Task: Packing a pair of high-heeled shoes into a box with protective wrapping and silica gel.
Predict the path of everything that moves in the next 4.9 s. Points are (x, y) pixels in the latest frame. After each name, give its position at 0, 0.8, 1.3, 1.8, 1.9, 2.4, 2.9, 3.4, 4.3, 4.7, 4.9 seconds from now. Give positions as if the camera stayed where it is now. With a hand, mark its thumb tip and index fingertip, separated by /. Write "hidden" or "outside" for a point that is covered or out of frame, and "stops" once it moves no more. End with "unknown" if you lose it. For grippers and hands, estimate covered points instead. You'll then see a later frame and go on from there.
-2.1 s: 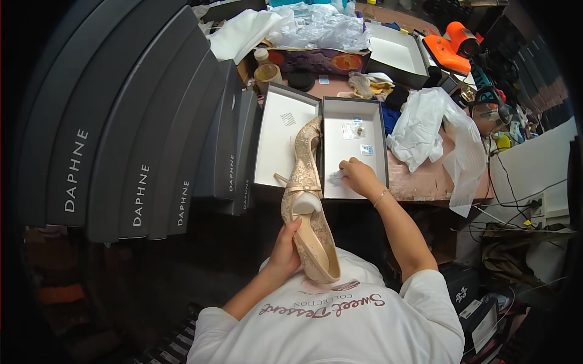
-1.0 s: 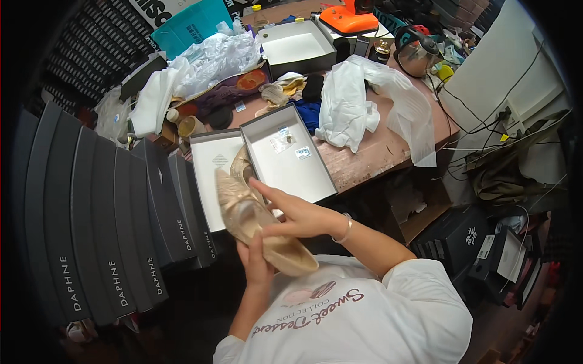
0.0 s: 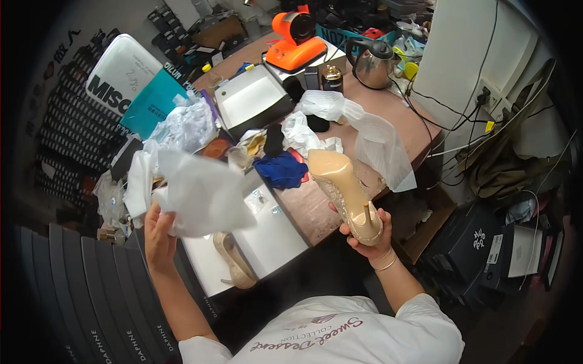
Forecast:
gold lace high-heeled shoe: (346, 196) (296, 240) (293, 248) (282, 272) (281, 271) (302, 274) hidden hidden hidden hidden hidden
white fabric dust bag: (200, 194) (215, 248) (222, 254) (228, 256) (234, 249) (247, 264) (281, 233) (303, 230) (291, 190) stops
striped white foam sheet: (373, 136) (373, 136) (373, 136) (373, 136) (373, 136) (373, 136) (373, 136) (373, 136) (373, 136) (308, 125) (259, 200)
left hand: (176, 204)/(182, 191) (226, 288)/(220, 276) (230, 265)/(229, 263) (227, 279)/(225, 274) (224, 279)/(222, 276) (239, 236)/(236, 228) (299, 271)/(304, 265) (352, 284)/(361, 276) (324, 242)/(322, 224) (245, 249)/(224, 231) (236, 247)/(219, 236)
right hand: (385, 205)/(345, 194) (329, 237)/(294, 235) (332, 247)/(294, 246) (283, 276)/(278, 263) (287, 269)/(278, 261) (333, 259)/(305, 271) (303, 257)/(296, 239) (336, 233)/(322, 220) (372, 127)/(377, 111) (288, 181)/(281, 178) (271, 267)/(260, 261)

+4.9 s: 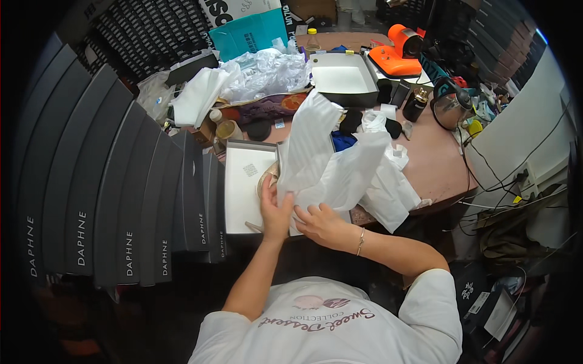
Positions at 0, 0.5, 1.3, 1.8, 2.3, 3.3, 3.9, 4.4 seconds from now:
white fabric dust bag: (392, 196) (392, 196) (392, 196) (392, 196) (392, 196) (392, 196) (386, 188) (382, 183)
striped white foam sheet: (328, 164) (310, 204) (299, 234) (305, 227) (306, 216) (308, 218) (328, 187) (327, 186)
left hand: (289, 195)/(273, 178) (248, 216)/(247, 206) (260, 253)/(261, 242) (280, 242)/(281, 238) (291, 228)/(289, 217) (254, 219)/(255, 208) (258, 217)/(254, 208) (258, 213)/(261, 207)
right hand: (310, 228)/(302, 219) (357, 231)/(354, 228) (316, 173)/(319, 165) (330, 178)/(330, 171) (337, 171)/(334, 164) (347, 201)/(347, 194) (311, 186)/(310, 182) (377, 221)/(377, 219)

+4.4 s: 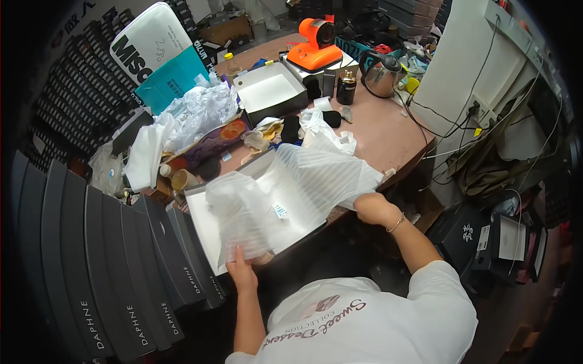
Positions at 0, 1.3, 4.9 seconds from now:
white fabric dust bag: (342, 173) (273, 204) (278, 205)
striped white foam sheet: (291, 196) (276, 199) (302, 190)
right hand: (351, 209)/(350, 207) (288, 221)/(288, 210) (527, 308)/(537, 302)

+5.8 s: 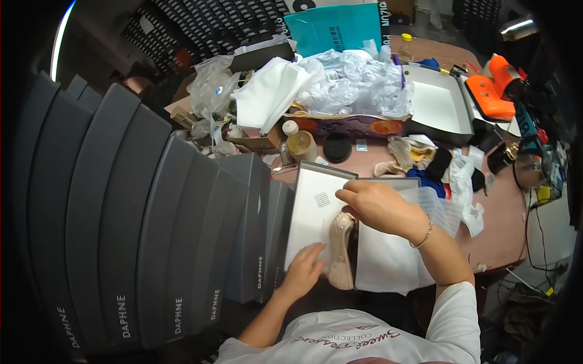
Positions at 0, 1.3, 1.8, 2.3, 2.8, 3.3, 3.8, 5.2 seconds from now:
white fabric dust bag: (465, 189) (465, 189) (465, 189) (465, 189) (472, 189) (395, 292) (437, 238) (330, 312)
white barcode tag: hidden (280, 148) (399, 204) (404, 204) stops
left hand: (326, 262)/(324, 246) (334, 271)/(332, 256) (340, 305)/(340, 290) (397, 284)/(404, 268) (393, 255)/(396, 239) (351, 293)/(354, 271) (400, 270)/(413, 235) (306, 311)/(311, 302)
right hand: (348, 211)/(346, 201) (284, 140)/(287, 137) (415, 216)/(420, 209) (455, 254)/(458, 241) (484, 210)/(488, 204) (417, 316)/(410, 308) (422, 284)/(429, 273) (340, 301)/(346, 290)

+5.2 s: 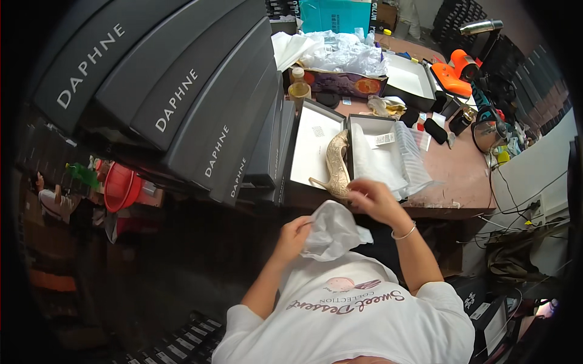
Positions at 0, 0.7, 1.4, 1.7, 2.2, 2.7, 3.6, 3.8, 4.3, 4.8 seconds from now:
gold lace high-heeled shoe: (337, 166) (362, 173) (355, 197) (351, 197) (347, 197) (347, 194) (402, 193) (396, 206) (392, 197) hidden
white fabric dust bag: (332, 231) (328, 210) (337, 230) (336, 226) (338, 226) (338, 225) (366, 150) (375, 151) (376, 156) (382, 161)
left hand: (310, 226)/(315, 218) (322, 206)/(325, 201) (336, 202)/(338, 207) (332, 199)/(341, 206) (333, 209)/(342, 205) (337, 206)/(343, 199) (347, 152)/(360, 136) (362, 168)/(378, 155) (357, 160)/(366, 145) (396, 231)/(403, 224)
right hand: (348, 199)/(351, 192) (386, 197)/(385, 194) (384, 217)/(382, 216) (379, 224)/(378, 221) (377, 228)/(377, 225) (377, 226)/(380, 224) (428, 207)/(410, 193) (425, 212)/(402, 199) (419, 199)/(395, 190) (396, 192)/(389, 172)

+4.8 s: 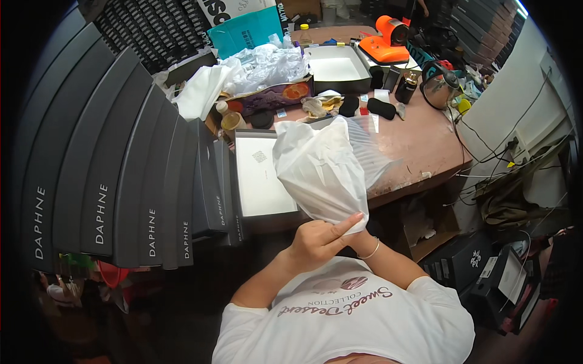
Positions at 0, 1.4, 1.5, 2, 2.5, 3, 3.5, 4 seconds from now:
white fabric dust bag: (321, 171) (384, 211) (394, 211) (344, 156) (316, 149) (311, 151) (333, 160) hidden
striped white foam sheet: (369, 157) (369, 157) (369, 157) (369, 157) (369, 157) (369, 157) (371, 160) (324, 159)
gray shoebox lid: (261, 173) (261, 173) (261, 173) (261, 173) (261, 173) (261, 173) (261, 173) (289, 156)
left hand: (349, 240)/(353, 233) (336, 163)/(334, 143) (326, 153)/(323, 140) (319, 170)/(322, 161) (317, 168)/(318, 159) (320, 174)/(319, 165) (279, 221)/(280, 225) (293, 204)/(276, 188)
right hand: (338, 203)/(328, 182) (417, 200)/(387, 189) (423, 205)/(397, 192) (357, 130)/(350, 134) (326, 161)/(324, 140) (317, 156)/(312, 143) (376, 169)/(374, 163) (319, 159)/(309, 151)

